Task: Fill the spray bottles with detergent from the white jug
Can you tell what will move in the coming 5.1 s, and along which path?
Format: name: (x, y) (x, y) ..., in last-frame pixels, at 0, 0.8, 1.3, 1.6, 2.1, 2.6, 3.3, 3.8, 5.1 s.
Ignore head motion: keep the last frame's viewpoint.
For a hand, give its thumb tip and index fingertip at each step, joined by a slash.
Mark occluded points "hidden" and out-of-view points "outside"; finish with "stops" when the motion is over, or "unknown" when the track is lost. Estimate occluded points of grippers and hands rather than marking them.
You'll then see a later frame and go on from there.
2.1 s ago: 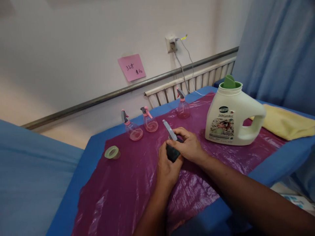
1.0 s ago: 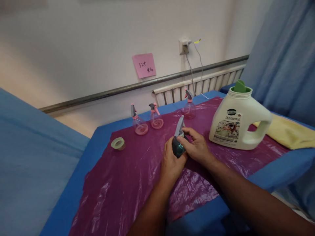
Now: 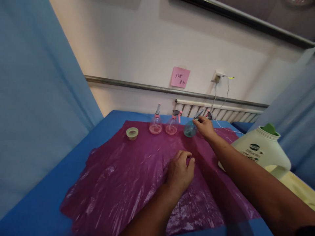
clear pink spray bottle body: (203, 129) (203, 129) (203, 130) (205, 135) (189, 155) (188, 160) (190, 160) (191, 160) hidden
grey and pink spray head with tube: (209, 116) (209, 116) (209, 115) (210, 114) (195, 137) (196, 142) (200, 149) (207, 145) (131, 189)
left hand: (192, 160)/(193, 158) (192, 160)/(194, 156) (191, 159)/(193, 156) (190, 156)/(191, 151) (198, 163)/(187, 145) (198, 162)/(190, 149) (198, 164)/(194, 150) (198, 165)/(192, 149) unknown
right hand: (192, 119)/(196, 124) (210, 119)/(215, 116) (212, 114)/(208, 118) (216, 120)/(211, 119) (203, 143)/(199, 140) (195, 149)/(198, 144) (196, 153)/(197, 142) (201, 148)/(195, 144) (131, 181)/(132, 177)

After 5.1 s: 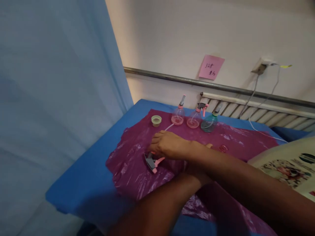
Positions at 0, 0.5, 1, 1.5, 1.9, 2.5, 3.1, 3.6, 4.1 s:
grey and pink spray head with tube: (152, 163) (152, 155) stops
white detergent jug: (290, 170) (290, 170) (290, 170) (300, 166) (297, 159) (294, 162) (307, 168) (314, 169) outside
right hand: (153, 156)/(153, 154) (187, 148)/(181, 139) unknown

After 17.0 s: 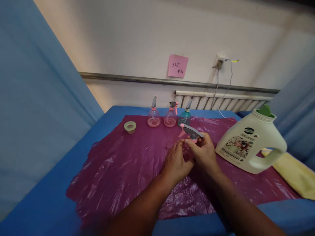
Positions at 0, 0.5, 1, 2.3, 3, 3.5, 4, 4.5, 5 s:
grey and pink spray head with tube: (190, 132) (192, 131) (193, 132) (196, 131) stops
right hand: (186, 140)/(194, 136) (193, 138)/(191, 135) (195, 139)/(191, 135) (192, 141)/(190, 136) (193, 139)/(191, 134) (188, 138)/(194, 138) (184, 137)/(191, 134) (188, 139)/(193, 137) (189, 139)/(193, 137)

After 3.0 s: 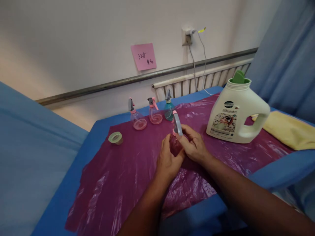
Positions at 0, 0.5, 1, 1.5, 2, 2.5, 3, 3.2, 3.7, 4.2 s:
left hand: (184, 148)/(173, 134) (184, 148)/(176, 134) (184, 148)/(176, 136) (185, 148)/(176, 134) (184, 148)/(176, 133) (185, 148)/(176, 135) (185, 149)/(176, 134) (184, 146)/(174, 132) (180, 148)/(167, 132) (164, 150)/(153, 131)
right hand: (176, 135)/(173, 130) (172, 135)/(178, 132) (167, 135)/(174, 129) (171, 136)/(177, 131) (173, 135)/(177, 131) (170, 135)/(177, 131) (169, 138)/(176, 131) (176, 138)/(178, 129) (187, 129)/(183, 126) (180, 147)/(184, 123)

